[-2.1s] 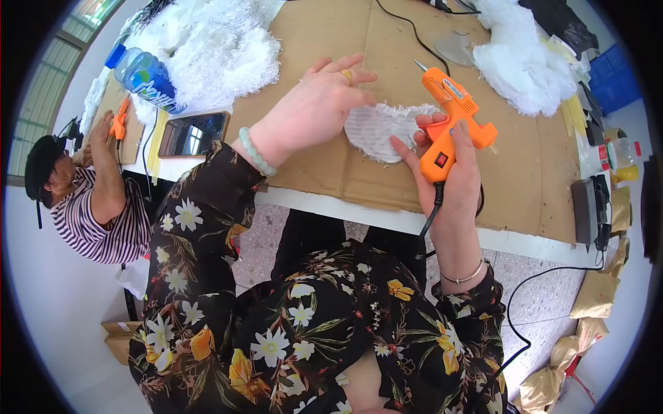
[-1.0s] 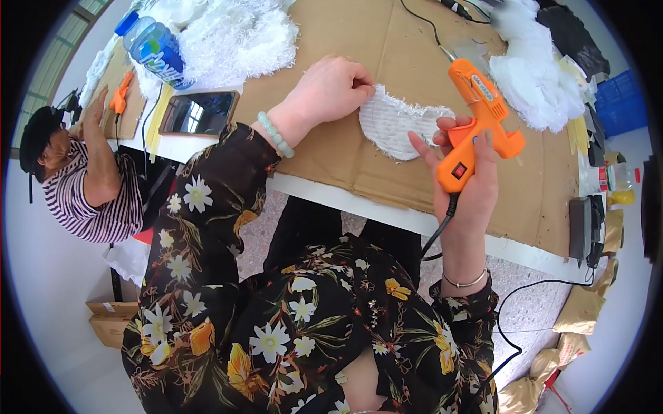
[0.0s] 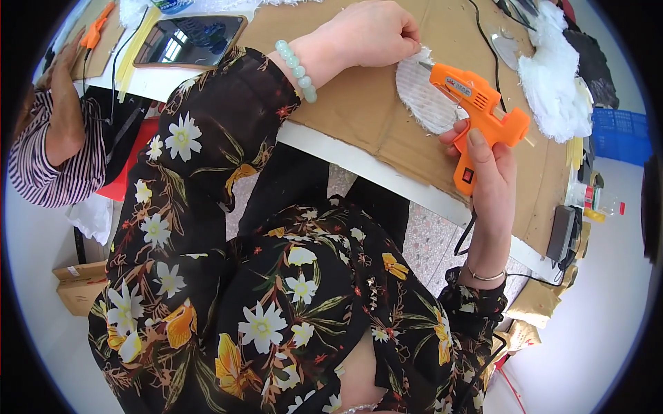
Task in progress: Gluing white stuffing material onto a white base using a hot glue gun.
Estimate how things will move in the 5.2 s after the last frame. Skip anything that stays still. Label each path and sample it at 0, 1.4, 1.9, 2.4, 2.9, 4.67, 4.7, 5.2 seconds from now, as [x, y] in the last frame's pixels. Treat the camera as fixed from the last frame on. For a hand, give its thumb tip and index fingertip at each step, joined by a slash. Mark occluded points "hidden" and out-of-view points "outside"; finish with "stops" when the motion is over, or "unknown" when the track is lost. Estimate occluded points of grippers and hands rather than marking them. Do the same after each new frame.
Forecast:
orange hot glue gun: [483, 110] [481, 117] [476, 114] [483, 103] [503, 115] [512, 95] stops
white fabric base with fuzzy edges: [428, 97] [427, 96] [426, 97] [430, 92] [436, 94] [441, 94] stops
left hand: [411, 44]/[403, 40] [412, 42]/[403, 41] [412, 46]/[405, 41] [413, 46]/[404, 42] [415, 45]/[405, 43] [384, 35]/[411, 39] [383, 36]/[412, 40] [370, 30]/[410, 32]
right hand: [472, 128]/[458, 124] [475, 138]/[460, 141] [469, 137]/[456, 141] [473, 124]/[460, 130] [499, 133]/[478, 132] [519, 97]/[492, 82] stops

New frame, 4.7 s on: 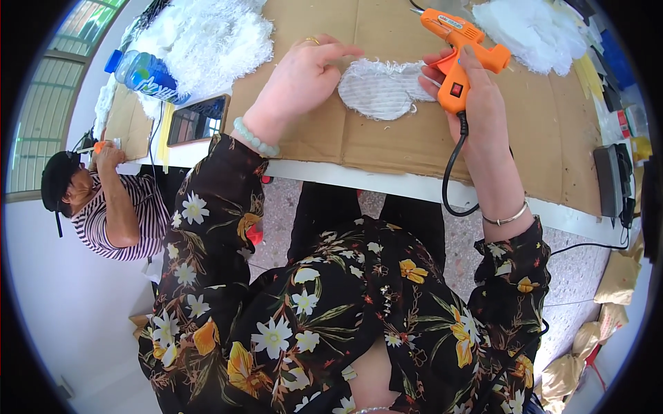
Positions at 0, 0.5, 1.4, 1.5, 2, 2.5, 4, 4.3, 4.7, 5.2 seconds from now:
orange hot glue gun: [464, 50] [464, 49] [462, 48] [463, 49] [462, 48] [472, 48] [430, 95] stops
left hand: [327, 64]/[355, 54] [311, 67]/[343, 50] [310, 90]/[344, 74] [311, 89]/[345, 72] [313, 84]/[348, 65] [322, 86]/[338, 72] [345, 84]/[342, 83] stops
right hand: [468, 48]/[441, 49] [467, 49]/[442, 51] [463, 48]/[441, 52] [464, 48]/[442, 52] [465, 48]/[439, 54] [478, 49]/[450, 49] [431, 120]/[422, 119] [427, 111]/[421, 112] [426, 121]/[426, 125] [426, 117]/[436, 136]

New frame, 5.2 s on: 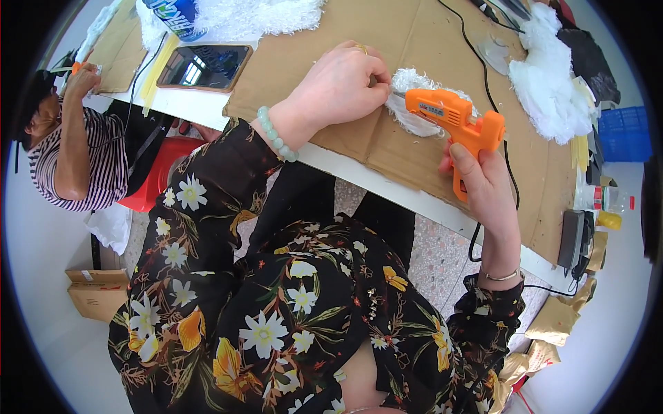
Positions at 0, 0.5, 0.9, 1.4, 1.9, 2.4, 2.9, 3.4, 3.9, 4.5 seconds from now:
orange hot glue gun: [462, 123] [469, 132] [460, 120] [466, 136] [477, 150] [464, 125] [471, 144] [483, 156] [466, 136] [497, 163]
right hand: [453, 144]/[449, 161] [462, 160]/[454, 155] [452, 147]/[449, 146] [458, 164]/[454, 158] [468, 181]/[466, 168] [456, 152]/[453, 147] [464, 175]/[462, 160] [475, 187]/[472, 171] [459, 167]/[458, 156] [490, 190]/[484, 180]

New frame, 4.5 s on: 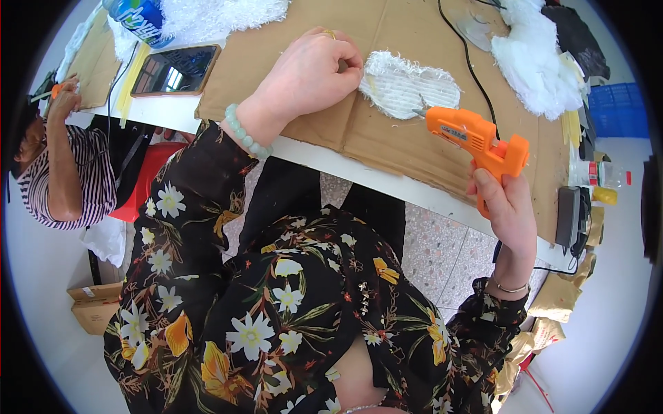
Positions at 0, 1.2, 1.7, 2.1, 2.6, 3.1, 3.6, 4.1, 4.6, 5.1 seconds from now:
orange hot glue gun: [485, 142] [462, 136] [455, 123] [467, 132] [469, 136] [488, 138] [488, 137] [485, 128] [485, 130] [482, 139]
right hand: [478, 171]/[472, 161] [455, 171]/[456, 148] [449, 158]/[448, 135] [460, 165]/[456, 151] [461, 170]/[458, 154] [479, 168]/[476, 154] [479, 167]/[476, 155] [475, 158]/[475, 148] [474, 160]/[477, 149] [475, 170]/[473, 153]

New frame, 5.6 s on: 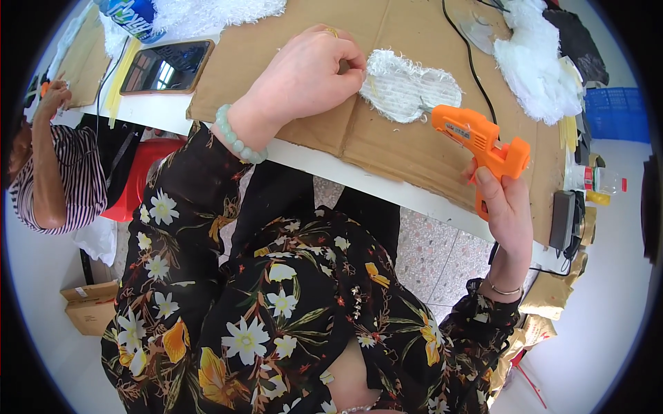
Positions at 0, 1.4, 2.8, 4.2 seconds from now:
orange hot glue gun: [488, 141] [489, 135] [476, 158] [523, 98]
right hand: [479, 169]/[474, 150] [480, 162]/[476, 151] [463, 187]/[464, 181] [528, 114]/[499, 102]

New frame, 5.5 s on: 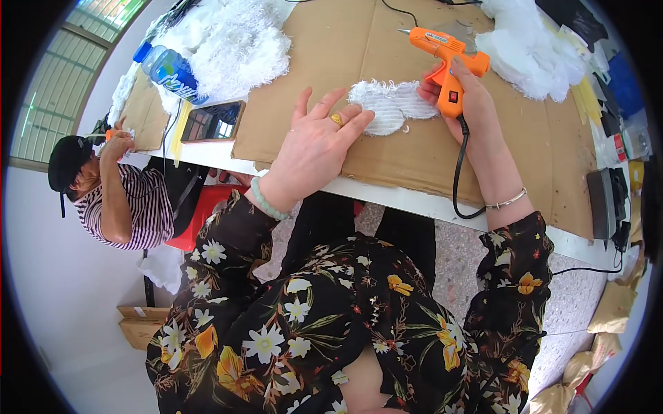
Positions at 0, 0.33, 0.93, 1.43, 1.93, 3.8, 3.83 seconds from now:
left hand: [341, 133]/[367, 113] [321, 110]/[349, 89] [322, 115]/[348, 92] [332, 147]/[357, 122] [343, 143]/[370, 124] [371, 127]/[384, 79] [372, 126]/[385, 79]

